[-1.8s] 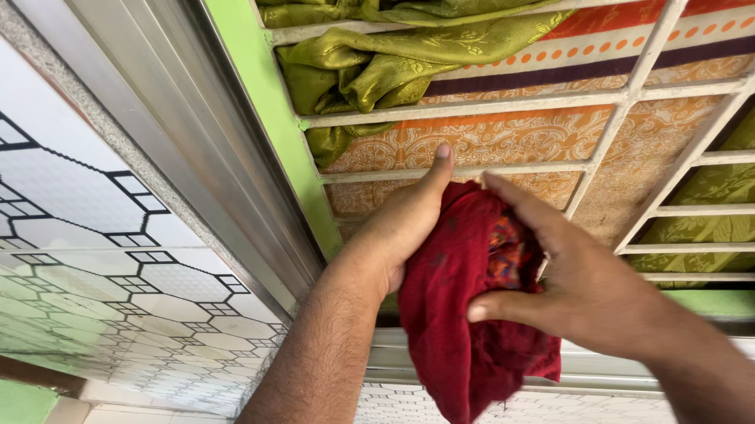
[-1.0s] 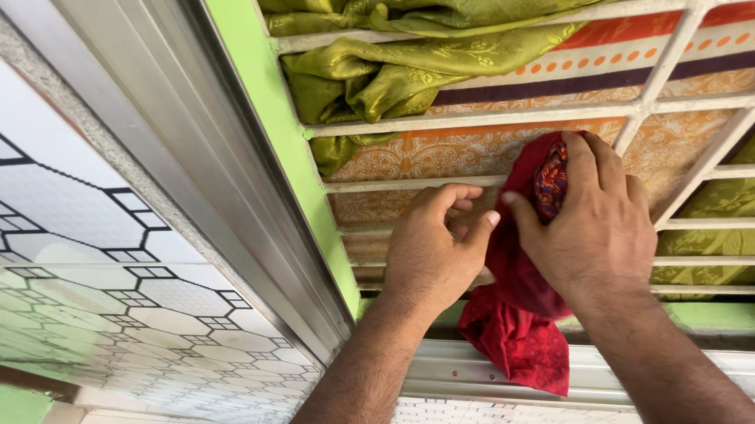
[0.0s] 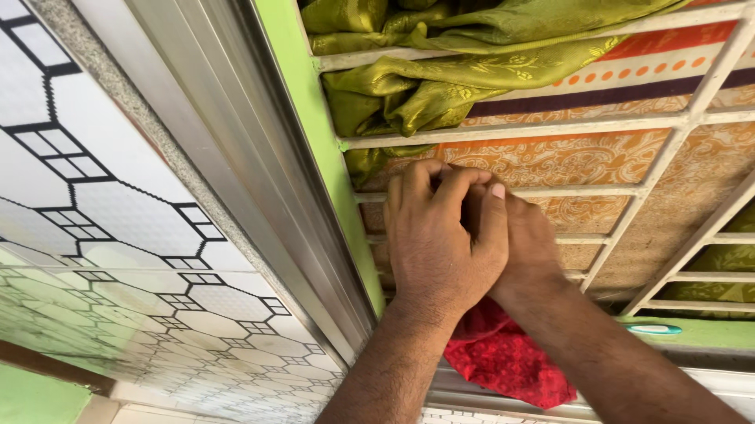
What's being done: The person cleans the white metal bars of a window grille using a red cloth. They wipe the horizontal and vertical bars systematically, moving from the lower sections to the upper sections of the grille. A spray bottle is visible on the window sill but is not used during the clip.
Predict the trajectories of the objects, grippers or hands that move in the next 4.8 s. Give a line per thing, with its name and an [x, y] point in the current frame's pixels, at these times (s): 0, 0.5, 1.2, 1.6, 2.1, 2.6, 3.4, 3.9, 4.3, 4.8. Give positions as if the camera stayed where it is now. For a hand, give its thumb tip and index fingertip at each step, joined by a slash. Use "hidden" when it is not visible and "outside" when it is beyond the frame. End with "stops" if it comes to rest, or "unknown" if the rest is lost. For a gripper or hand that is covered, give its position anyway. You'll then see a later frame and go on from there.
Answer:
red cloth: [495, 339] [560, 293] [525, 288] [465, 324] [471, 323] [538, 321] [502, 320] [385, 218] [396, 234] [460, 305]
left hand: [496, 192]/[479, 180] [496, 215]/[487, 191] [476, 199]/[458, 168] [442, 198]/[408, 169] [445, 188]/[401, 169] [550, 220]/[499, 171] [497, 217]/[468, 175] [424, 250]/[366, 228] [438, 254]/[389, 232] [576, 261]/[494, 226]
right hand: [467, 233]/[480, 220] [586, 229]/[613, 171] [535, 219]/[572, 170] [436, 215]/[447, 157] [421, 217]/[427, 171] [526, 215]/[537, 166] [492, 211]/[506, 164] [382, 244]/[379, 205] [410, 243]/[410, 219] [501, 260]/[510, 215]

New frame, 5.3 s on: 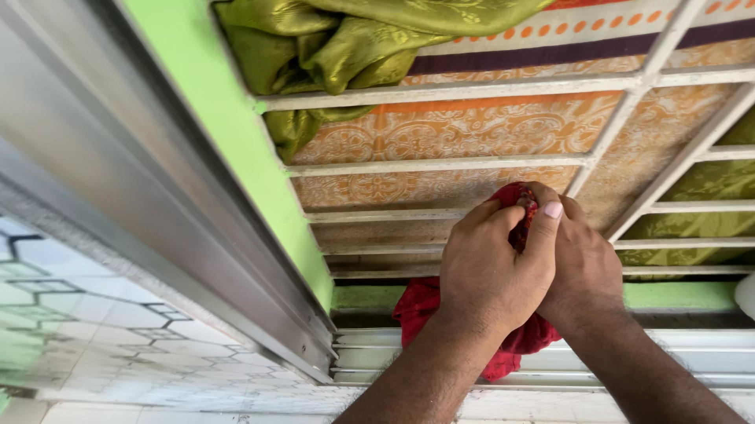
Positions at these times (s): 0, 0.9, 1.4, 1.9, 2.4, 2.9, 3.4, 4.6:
red cloth: [519, 330] [401, 327] [451, 325] [435, 303] [479, 327] [400, 325] [398, 269] [457, 349]
left hand: [554, 211]/[530, 235] [339, 226]/[318, 222] [401, 219]/[405, 205] [526, 224]/[513, 209] [484, 233]/[469, 204] [349, 236]/[317, 218] [423, 337]/[410, 293] [473, 274]/[420, 257]
right hand: [513, 262]/[539, 191] [359, 246]/[336, 196] [416, 227]/[417, 189] [515, 253]/[524, 188] [486, 235]/[500, 186] [345, 234]/[338, 185] [403, 237]/[384, 227] [482, 283]/[496, 267]

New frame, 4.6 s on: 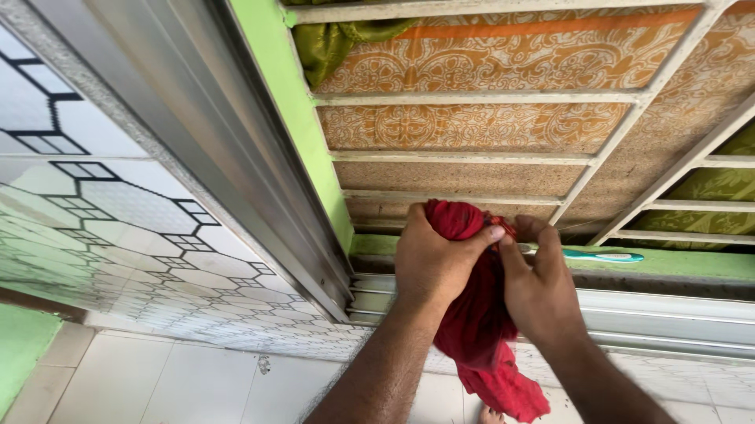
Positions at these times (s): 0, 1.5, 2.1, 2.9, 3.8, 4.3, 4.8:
red cloth: [478, 309] [415, 333] [425, 291] [421, 334] [520, 293] [459, 305] [431, 297]
left hand: [500, 232]/[442, 215] [404, 184]/[381, 187] [408, 212]/[380, 193] [414, 209]/[362, 192] [444, 204]/[398, 197] [423, 213]/[403, 202] [420, 214]/[391, 192]
right hand: [507, 242]/[522, 227] [367, 229]/[357, 188] [426, 225]/[428, 185] [385, 226]/[352, 186] [540, 240]/[538, 196] [445, 238]/[445, 193] [422, 236]/[425, 185]

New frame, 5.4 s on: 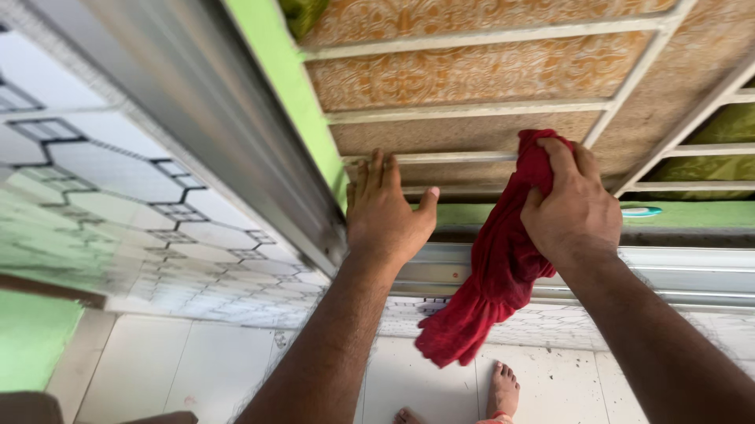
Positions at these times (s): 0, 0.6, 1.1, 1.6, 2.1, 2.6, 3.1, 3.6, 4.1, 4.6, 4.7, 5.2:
red cloth: [501, 253] [431, 270] [495, 257] [506, 257] [450, 271] [431, 286] [418, 309] [430, 312] [426, 284] [467, 257] [464, 260] [445, 301]
left hand: [431, 193]/[387, 155] [397, 199]/[383, 149] [465, 185]/[421, 165] [428, 174]/[394, 164] [431, 165]/[388, 153] [415, 148]/[381, 143] [410, 173]/[368, 155] [426, 198]/[374, 181] [432, 194]/[413, 173] [435, 199]/[404, 181] [433, 195]/[402, 180] [421, 196]/[385, 178]
right hand: [537, 194]/[547, 139] [417, 221]/[402, 146] [537, 206]/[537, 149] [512, 181]/[530, 152] [439, 197]/[445, 140] [393, 206]/[391, 162] [379, 251]/[374, 178] [373, 216]/[368, 184] [425, 210]/[423, 182] [483, 205]/[500, 171] [477, 206]/[493, 168] [378, 221]/[374, 185]

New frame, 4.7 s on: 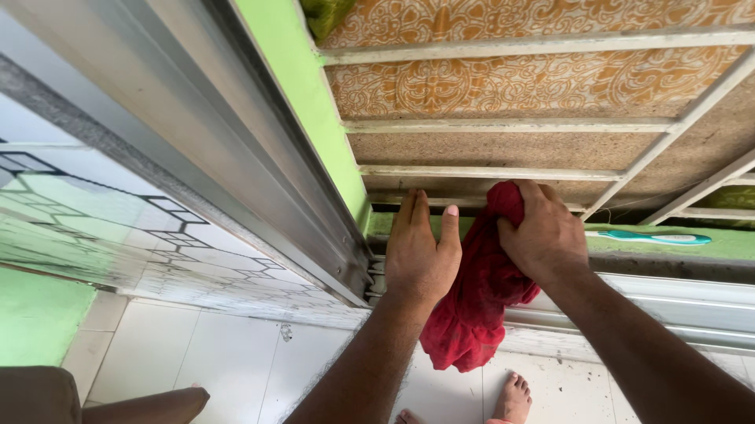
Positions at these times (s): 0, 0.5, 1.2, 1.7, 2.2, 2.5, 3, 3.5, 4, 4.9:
red cloth: [481, 280] [460, 324] [455, 302] [454, 284] [449, 314] [444, 291] [446, 308] [446, 297] [468, 292] [440, 300]
left hand: [452, 211]/[418, 192] [438, 215]/[400, 192] [410, 199]/[395, 200] [405, 211]/[391, 209] [396, 218]/[376, 219] [386, 197]/[374, 208] [397, 191]/[372, 203] [403, 192]/[385, 196] [440, 207]/[411, 199] [392, 197]/[379, 197]
right hand: [498, 223]/[517, 182] [391, 235]/[388, 195] [425, 222]/[424, 187] [465, 217]/[497, 184] [389, 243]/[393, 203] [421, 238]/[408, 194] [402, 241]/[393, 205] [428, 238]/[416, 201] [451, 233]/[454, 193] [402, 264]/[385, 200]

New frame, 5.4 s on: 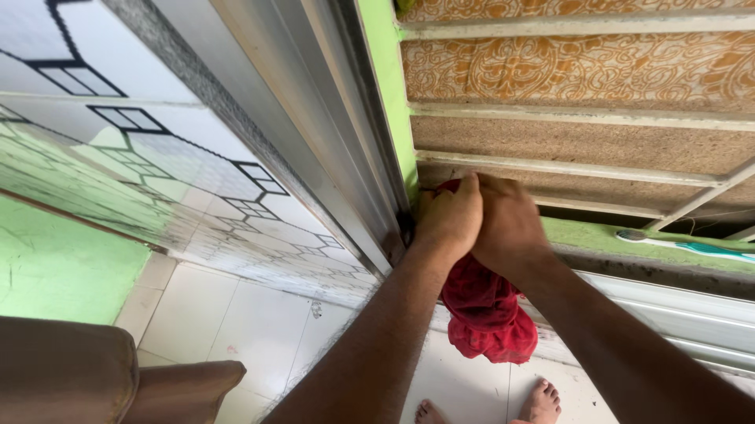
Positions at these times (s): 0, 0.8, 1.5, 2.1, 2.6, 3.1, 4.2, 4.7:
red cloth: [484, 289] [489, 306] [497, 295] [518, 288] [509, 288] [509, 290] [556, 276] [553, 279]
teal and white toothbrush: [696, 247] [696, 247] [696, 247] [696, 247] [696, 247] [696, 247] [703, 254] [723, 340]
left hand: [469, 171]/[454, 197] [500, 188]/[459, 180] [532, 218]/[479, 179] [539, 236]/[479, 180] [539, 223]/[476, 176] [534, 218]/[475, 177] [564, 217]/[562, 183] [561, 213]/[561, 180]
right hand: [454, 220]/[460, 190] [467, 219]/[468, 184] [510, 210]/[511, 177] [567, 209]/[558, 181] [540, 205]/[545, 176] [526, 211]/[530, 184] [704, 267]/[710, 246] [737, 358]/[733, 336]

